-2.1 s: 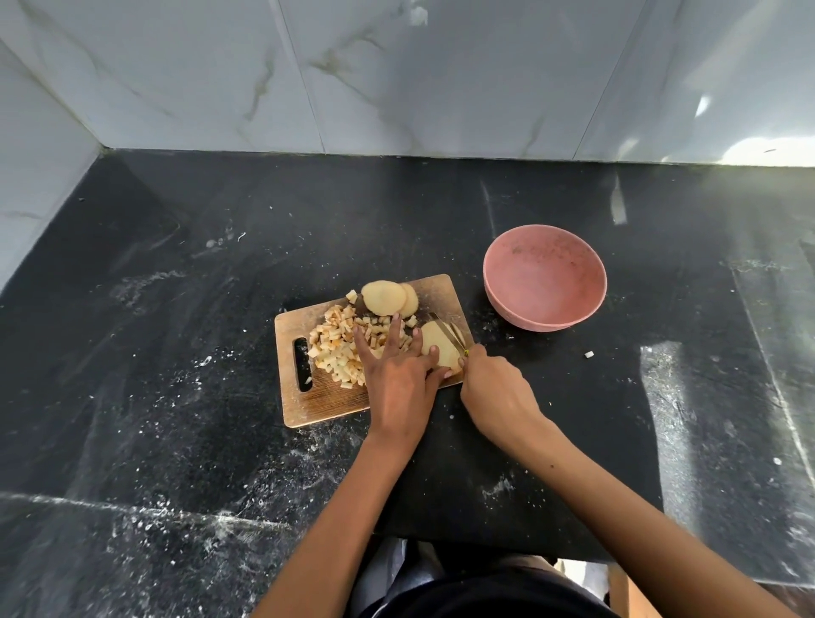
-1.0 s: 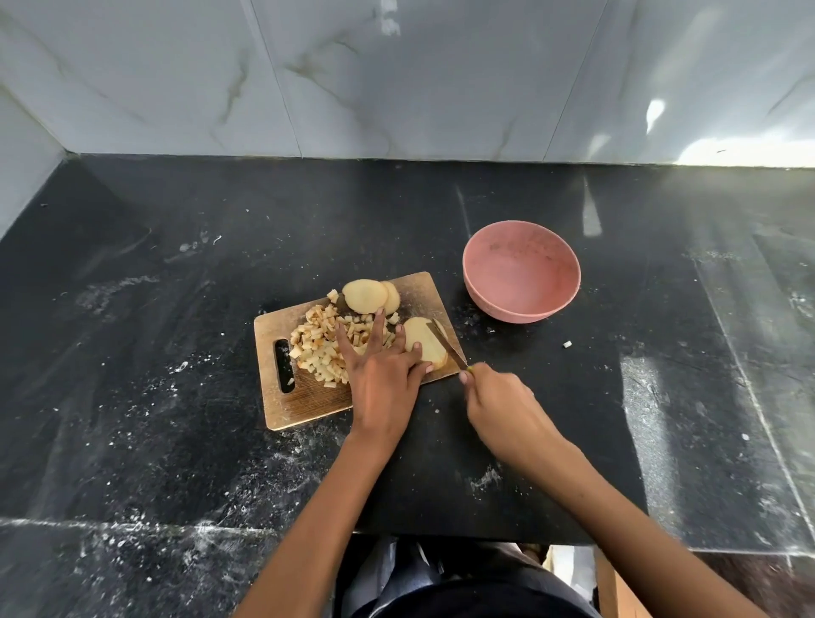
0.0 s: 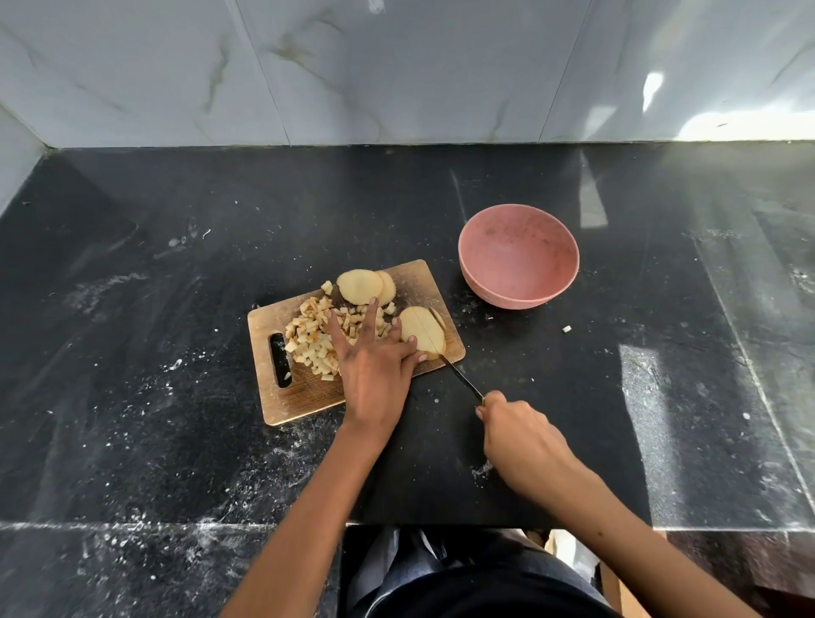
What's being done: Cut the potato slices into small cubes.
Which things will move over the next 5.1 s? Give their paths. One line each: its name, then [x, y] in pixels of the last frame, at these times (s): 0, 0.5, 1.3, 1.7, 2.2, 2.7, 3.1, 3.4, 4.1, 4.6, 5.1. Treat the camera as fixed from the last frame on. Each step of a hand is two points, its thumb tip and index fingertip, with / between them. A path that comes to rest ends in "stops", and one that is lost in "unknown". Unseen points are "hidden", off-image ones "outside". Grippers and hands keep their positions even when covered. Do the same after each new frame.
small knife with yellow handle: [467, 384] [439, 333] [462, 389] [445, 343] [422, 333] [444, 369] [475, 387] [440, 350] [432, 358] [460, 373] [422, 346]
left hand: [414, 354]/[413, 348] [414, 357]/[413, 349] [416, 354]/[413, 350] [415, 354]/[411, 347] [414, 346]/[413, 350] [413, 351]/[412, 355] [413, 352]/[413, 349] [412, 354]/[410, 350] [401, 351]/[402, 346] [404, 348]/[402, 346] [402, 343]/[398, 338]
right hand: [479, 404]/[488, 416] [450, 353]/[451, 357] [478, 412]/[480, 417] [453, 356]/[457, 369] [432, 352]/[436, 350] [460, 397]/[464, 387] [479, 404]/[491, 427] [447, 362]/[456, 377] [450, 390]/[448, 375] [464, 393]/[474, 413] [433, 368]/[437, 366]

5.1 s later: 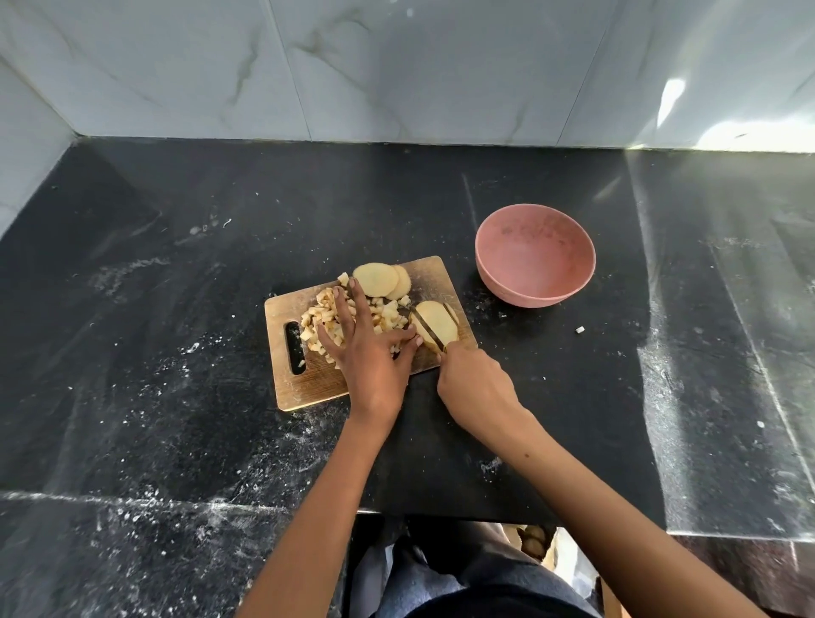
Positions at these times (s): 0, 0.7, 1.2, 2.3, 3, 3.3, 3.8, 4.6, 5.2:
small knife with yellow handle: [436, 339] [450, 363] [442, 345] [464, 381] [509, 367] [504, 355] [473, 324] [475, 347] [456, 321]
left hand: [415, 336]/[412, 332] [417, 335]/[415, 337] [418, 336]/[417, 336] [414, 332]/[413, 333] [422, 332]/[464, 324] [434, 340]/[453, 311] [445, 319]/[433, 289] [446, 319]/[437, 298] [437, 332]/[432, 310]
right hand: [447, 361]/[450, 360] [465, 393]/[467, 384] [450, 358]/[458, 376] [479, 402]/[483, 404] [509, 381]/[521, 410] [505, 370]/[515, 397] [474, 331]/[480, 342] [487, 371]/[490, 379] [473, 342]/[472, 337]

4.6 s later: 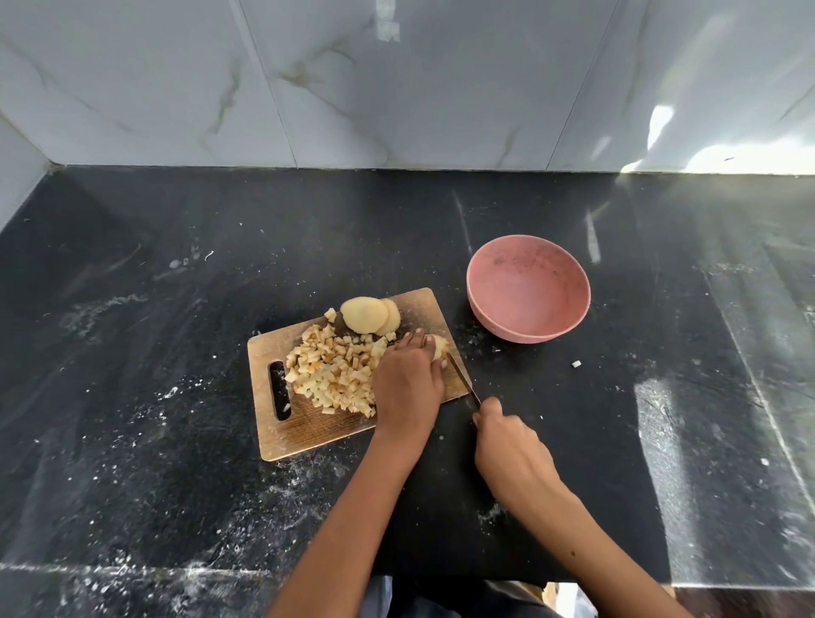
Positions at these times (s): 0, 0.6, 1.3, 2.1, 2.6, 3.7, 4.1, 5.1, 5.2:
small knife with yellow handle: [469, 387] [448, 359] [471, 391] [459, 391] [450, 370] [447, 370] [427, 361] [452, 382] [446, 378]
left hand: [438, 356]/[428, 334] [429, 370]/[423, 346] [433, 363]/[421, 343] [431, 367]/[418, 357] [424, 375]/[414, 362] [418, 381]/[413, 367] [418, 374]/[413, 367] [417, 379]/[414, 372] [416, 380]/[416, 374]
right hand: [482, 414]/[485, 421] [466, 382]/[465, 375] [477, 407]/[491, 426] [469, 414]/[476, 419] [463, 387]/[466, 393] [454, 381]/[464, 394] [444, 391]/[444, 378] [460, 397]/[473, 417] [453, 392]/[465, 409]

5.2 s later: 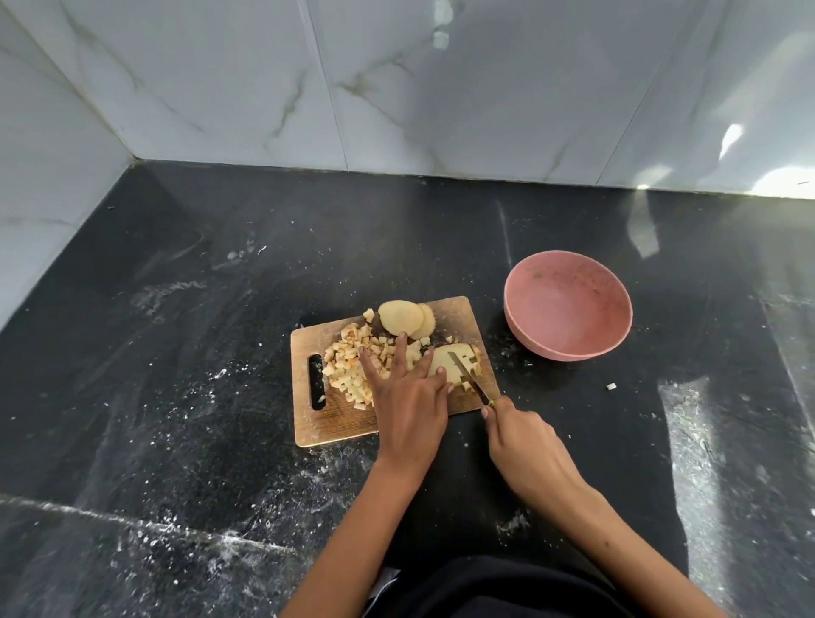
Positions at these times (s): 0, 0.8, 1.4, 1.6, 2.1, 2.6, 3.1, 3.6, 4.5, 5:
small knife with yellow handle: [476, 387] [454, 372] [482, 425] [482, 416] [458, 384] [455, 383] [473, 420] [475, 412] [463, 383] [468, 380]
left hand: [446, 386]/[446, 380] [445, 388]/[442, 379] [443, 388]/[443, 381] [444, 390]/[444, 381] [442, 387]/[438, 384] [440, 388]/[439, 382] [442, 388]/[440, 386] [442, 389]/[440, 386] [430, 361]/[428, 361] [445, 383]/[432, 359]
right hand: [482, 402]/[492, 420] [471, 403]/[469, 394] [490, 445]/[499, 458] [487, 433]/[498, 455] [464, 401]/[476, 408] [474, 421]/[472, 402] [485, 444]/[492, 455] [482, 429]/[492, 451] [470, 399]/[479, 413] [473, 397]/[484, 406]

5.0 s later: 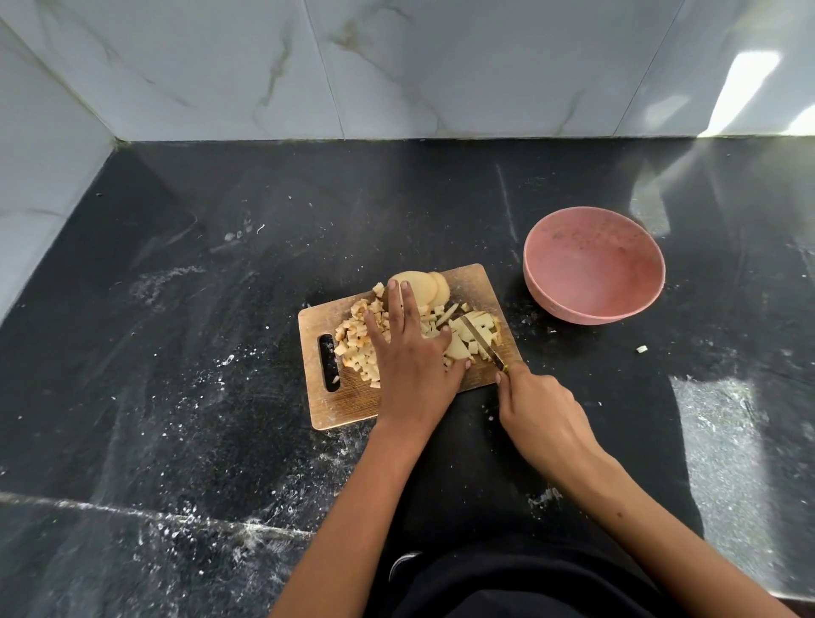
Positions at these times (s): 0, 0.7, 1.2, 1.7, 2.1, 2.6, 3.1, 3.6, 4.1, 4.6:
small knife with yellow handle: [490, 350] [481, 349] [477, 351] [476, 349] [467, 350] [500, 395] [501, 370] [471, 361] [469, 360] [486, 376]
left hand: [465, 355]/[449, 331] [463, 354]/[450, 329] [463, 351]/[451, 328] [459, 354]/[450, 333] [455, 356]/[449, 338] [456, 356]/[450, 339] [452, 355]/[447, 345] [449, 358]/[449, 351] stops
right hand: [497, 368]/[508, 376] [488, 364]/[497, 379] [492, 375]/[493, 378] [483, 366]/[489, 385] [479, 372]/[481, 368] [514, 416]/[525, 429] [509, 387]/[520, 407] [484, 381]/[488, 380] [493, 394]/[489, 378] [501, 398]/[508, 404]

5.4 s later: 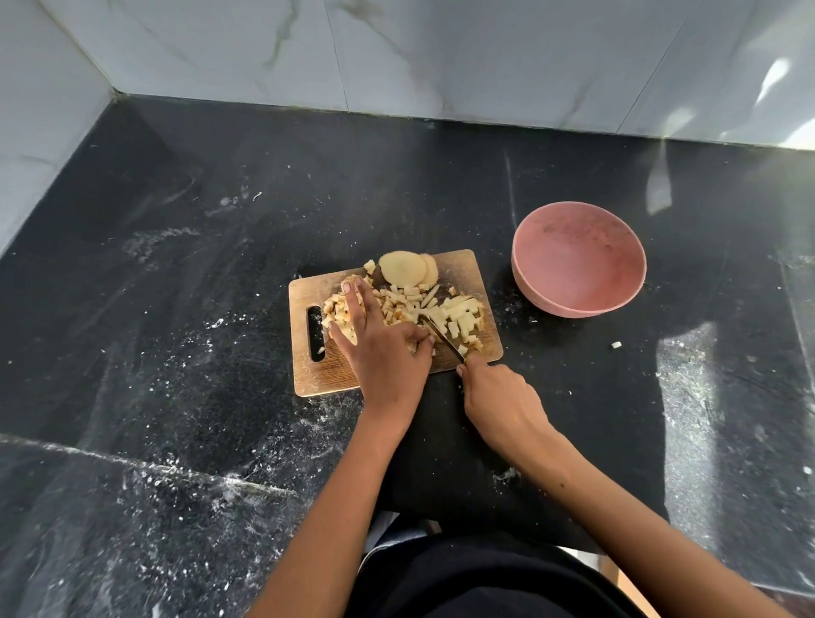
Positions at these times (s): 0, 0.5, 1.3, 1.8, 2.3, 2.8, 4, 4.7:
small knife with yellow handle: [453, 350] [453, 350] [475, 356] [509, 318] [478, 275] [462, 264] [457, 281] [503, 289]
stack of potato slices: [455, 320] [454, 320] [454, 319] [454, 319] [455, 317] [446, 313] [432, 310] [433, 310]
left hand: [427, 333]/[425, 340] [428, 335]/[424, 344] [426, 329]/[423, 321] [419, 301]/[419, 289] [440, 278]/[435, 273] [433, 288]/[433, 283] [410, 331]/[410, 324] [419, 335]/[415, 327]
right hand: [461, 364]/[470, 371] [469, 376]/[470, 367] [484, 364]/[495, 366] [504, 331]/[524, 364] [474, 312]/[487, 317] [462, 306]/[460, 295] [446, 339]/[454, 316] [497, 329]/[494, 332]

